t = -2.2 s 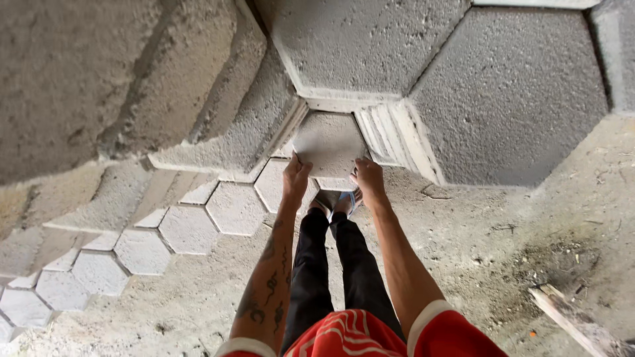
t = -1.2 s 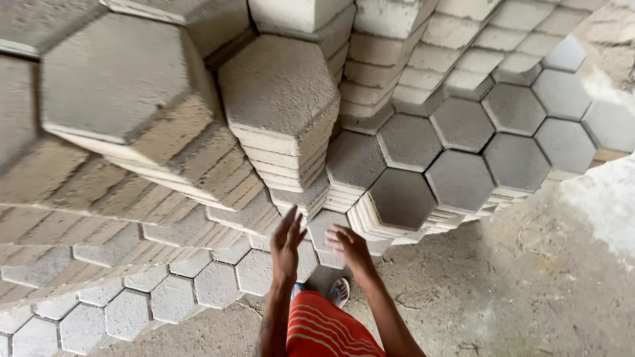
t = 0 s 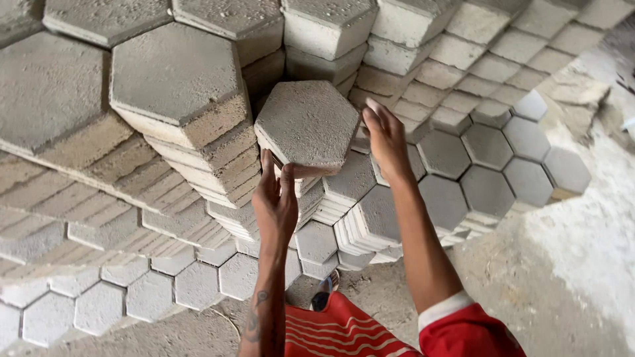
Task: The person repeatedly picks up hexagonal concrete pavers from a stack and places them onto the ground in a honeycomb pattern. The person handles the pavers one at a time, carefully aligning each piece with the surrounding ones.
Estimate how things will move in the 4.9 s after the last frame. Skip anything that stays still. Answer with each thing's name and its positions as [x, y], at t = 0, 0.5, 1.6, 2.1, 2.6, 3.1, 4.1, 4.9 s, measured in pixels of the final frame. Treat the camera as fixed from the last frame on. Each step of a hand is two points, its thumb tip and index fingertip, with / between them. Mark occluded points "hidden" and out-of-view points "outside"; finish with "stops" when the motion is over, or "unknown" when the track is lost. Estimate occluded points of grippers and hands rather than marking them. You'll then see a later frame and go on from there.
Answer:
gray hexagonal concrete paver: [308, 123] [309, 134] [324, 178] [318, 281] [322, 254] [321, 245] [320, 240] [320, 240]
left hand: [288, 165]/[268, 152] [291, 150]/[272, 142] [281, 194]/[268, 171] [300, 276]/[293, 264] [313, 247]/[307, 239] [311, 244]/[310, 244] [303, 260]/[300, 263] [273, 190]/[265, 169]
right hand: [367, 108]/[371, 98] [364, 114]/[375, 98] [359, 188]/[373, 165] [339, 274]/[348, 269] [338, 250]/[344, 247] [335, 249]/[339, 249] [332, 254]/[334, 259] [322, 135]/[330, 127]

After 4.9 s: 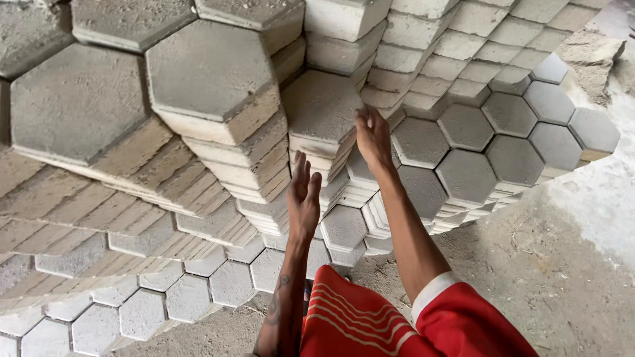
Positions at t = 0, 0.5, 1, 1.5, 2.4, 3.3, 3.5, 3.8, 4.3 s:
gray hexagonal concrete paver: [322, 104] [339, 128] [342, 125] [347, 139] [356, 247] [352, 220] stops
left hand: [318, 171]/[304, 152] [332, 157]/[306, 148] [347, 150]/[307, 146] [333, 176]/[303, 159] [344, 248]/[333, 235] [341, 221]/[339, 220] [336, 221]/[338, 221] [334, 223]/[334, 228] [337, 187]/[335, 184]
right hand: [358, 110]/[363, 103] [393, 152]/[384, 155] [374, 101]/[377, 92] [394, 128]/[396, 108] [374, 242]/[380, 243] [370, 222]/[373, 225] [370, 223]/[374, 225] [368, 219]/[374, 224] [382, 146]/[379, 148]

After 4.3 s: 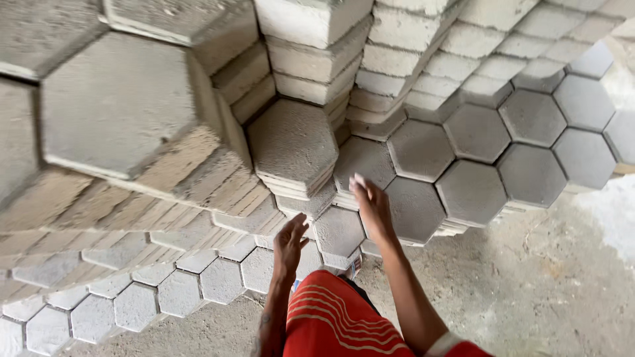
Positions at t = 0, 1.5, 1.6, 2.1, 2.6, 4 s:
gray hexagonal concrete paver: [292, 141] [296, 193] [302, 195] [328, 246] [348, 247] [350, 220]
left hand: [304, 221]/[305, 212] [276, 216]/[263, 205] [275, 213]/[264, 200] [296, 250]/[288, 231] [328, 242]/[321, 234] [328, 226]/[323, 222]
right hand: [354, 180]/[356, 175] [324, 162]/[334, 140] [332, 171]/[342, 149] [360, 249]/[369, 233] [370, 253]/[377, 252] [358, 234]/[368, 234]

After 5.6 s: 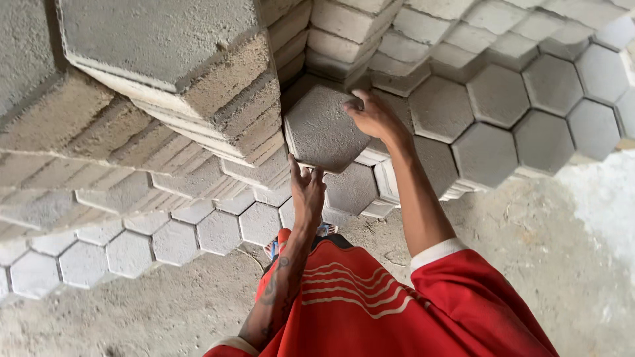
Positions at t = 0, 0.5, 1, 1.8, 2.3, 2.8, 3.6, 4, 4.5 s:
gray hexagonal concrete paver: [326, 127] [328, 137] [360, 200] [363, 200] [366, 187] [355, 190] stops
gray hexagonal concrete paver: hidden [333, 108] [333, 108] [333, 108] [333, 108] [333, 108] [325, 133] [330, 136] [341, 157]
left hand: [323, 163]/[288, 152] [327, 164]/[297, 153] [337, 206]/[329, 189] [342, 199]/[338, 196] [352, 189]/[349, 187] [341, 186]/[337, 181] [304, 173]/[301, 165] [323, 173]/[295, 163] [326, 172]/[301, 158]
right hand: [348, 104]/[354, 93] [358, 117]/[364, 103] [387, 204]/[398, 194] [386, 213]/[392, 214] [381, 197]/[380, 201] [376, 190]/[392, 187] [342, 159]/[344, 167] [362, 116]/[369, 95] [366, 157]/[375, 146]

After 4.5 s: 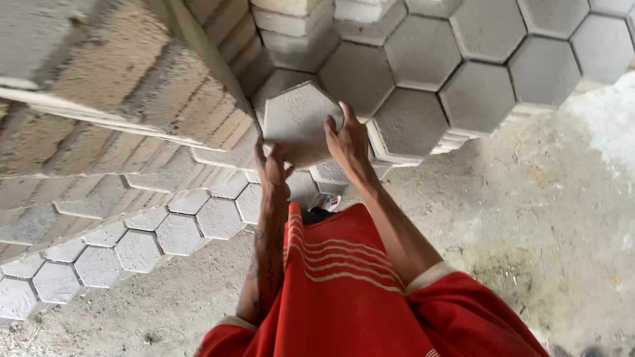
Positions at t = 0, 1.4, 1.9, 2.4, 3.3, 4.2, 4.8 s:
gray hexagonal concrete paver: [302, 124] [350, 143] [341, 152] stops
gray hexagonal concrete paver: [38, 38] [38, 38] [38, 38] [38, 38] outside [68, 49] [125, 87]
left hand: [286, 143]/[261, 132] [321, 153]/[322, 160] [304, 159]/[307, 154] outside/[16, 170] outside outside outside
right hand: [327, 120]/[337, 106] [377, 163]/[372, 162] [362, 164]/[378, 164] [190, 165]/[196, 134] outside/[56, 21] outside/[83, 25] [85, 108]/[151, 40]

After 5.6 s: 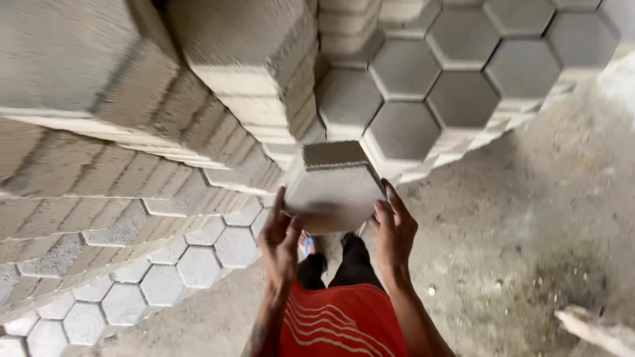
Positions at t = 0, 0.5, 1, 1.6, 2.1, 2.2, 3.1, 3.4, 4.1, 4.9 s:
gray hexagonal concrete paver: [334, 193] [342, 234] [336, 193] [334, 182] [336, 174] [337, 174] [333, 178] stops
gray hexagonal concrete paver: [238, 25] [238, 25] [238, 25] [238, 25] [238, 25] [238, 25] [238, 25] [238, 25] [238, 25] [245, 49]
left hand: [300, 221]/[279, 193] [325, 242]/[319, 229] [320, 199]/[317, 190] [319, 196]/[321, 193] [322, 191]/[319, 185] [323, 191]/[316, 184] [319, 209]/[321, 203] [293, 183]/[299, 169] [225, 155]/[215, 119] [220, 117]/[188, 96]
right hand: [379, 203]/[384, 184] [359, 235]/[364, 231] [349, 196]/[355, 191] [346, 191]/[351, 191] [352, 184]/[349, 187] [353, 184]/[351, 188] [342, 206]/[340, 205] [334, 188]/[330, 182] [308, 121]/[309, 107] [297, 86]/[307, 63]

